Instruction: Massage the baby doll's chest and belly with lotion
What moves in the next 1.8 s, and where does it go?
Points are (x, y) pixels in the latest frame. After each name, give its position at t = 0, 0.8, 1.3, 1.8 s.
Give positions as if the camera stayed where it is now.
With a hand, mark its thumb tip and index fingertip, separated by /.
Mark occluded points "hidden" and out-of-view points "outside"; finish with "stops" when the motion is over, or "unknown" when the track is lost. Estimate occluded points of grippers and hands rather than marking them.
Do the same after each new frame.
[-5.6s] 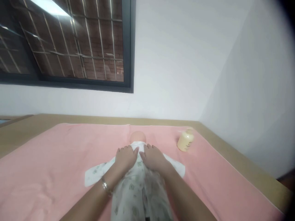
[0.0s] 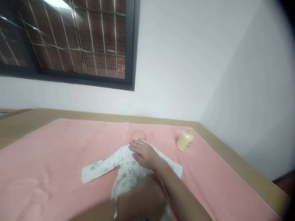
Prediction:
baby doll in white patterned onesie: (137, 172) (139, 167) (141, 159) (141, 159)
left hand: (169, 204)/(169, 209) (166, 193)/(165, 198) (176, 122)/(180, 126) (179, 122)/(183, 126)
right hand: (134, 154)/(128, 148) (138, 150)/(133, 140) (197, 132)/(199, 122) (193, 133)/(188, 124)

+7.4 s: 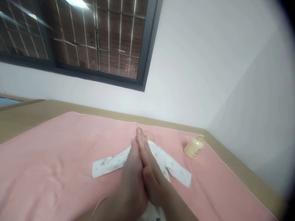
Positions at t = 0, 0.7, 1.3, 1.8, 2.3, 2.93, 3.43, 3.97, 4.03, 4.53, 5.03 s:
left hand: (133, 142)/(139, 134) (142, 137)/(137, 131) (148, 148)/(143, 148) (147, 150)/(140, 148) (149, 149)/(142, 150) (147, 146)/(142, 149) (146, 149)/(142, 150) (148, 152)/(142, 149) (148, 151)/(142, 149) (147, 151)/(142, 150) (148, 147)/(142, 149)

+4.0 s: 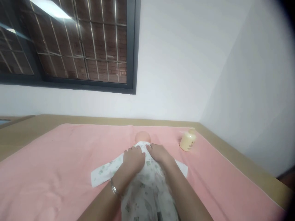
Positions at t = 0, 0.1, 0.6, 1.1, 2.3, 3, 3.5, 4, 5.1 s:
left hand: (144, 152)/(139, 151) (143, 152)/(138, 151) (143, 152)/(139, 152) (144, 148)/(139, 151) (144, 147)/(140, 149) stops
right hand: (148, 145)/(150, 149) (148, 145)/(150, 150) (150, 145)/(150, 150) (147, 150)/(148, 154) (149, 151)/(149, 155) (148, 143)/(150, 147) (147, 142)/(150, 146) (147, 143)/(150, 145) (151, 141)/(151, 148)

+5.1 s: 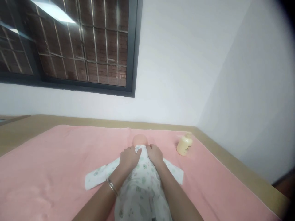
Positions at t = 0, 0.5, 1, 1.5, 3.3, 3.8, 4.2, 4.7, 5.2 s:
left hand: (140, 148)/(135, 152) (139, 149)/(135, 150) (141, 154)/(136, 154) (141, 152)/(136, 154) (144, 156)/(137, 155) (144, 154)/(137, 155) (143, 151)/(142, 153) (143, 158)/(137, 157) (143, 152)/(138, 153)
right hand: (148, 144)/(148, 152) (144, 152)/(145, 156) (145, 146)/(147, 152) (146, 153)/(147, 157) (148, 147)/(149, 154) stops

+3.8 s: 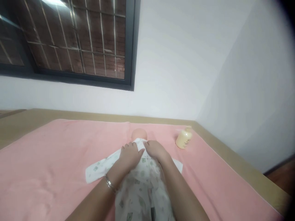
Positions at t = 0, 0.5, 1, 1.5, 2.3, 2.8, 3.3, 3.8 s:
left hand: (143, 148)/(136, 149) (143, 145)/(142, 147) (142, 151)/(136, 150) (142, 146)/(137, 147) (140, 142)/(135, 145) stops

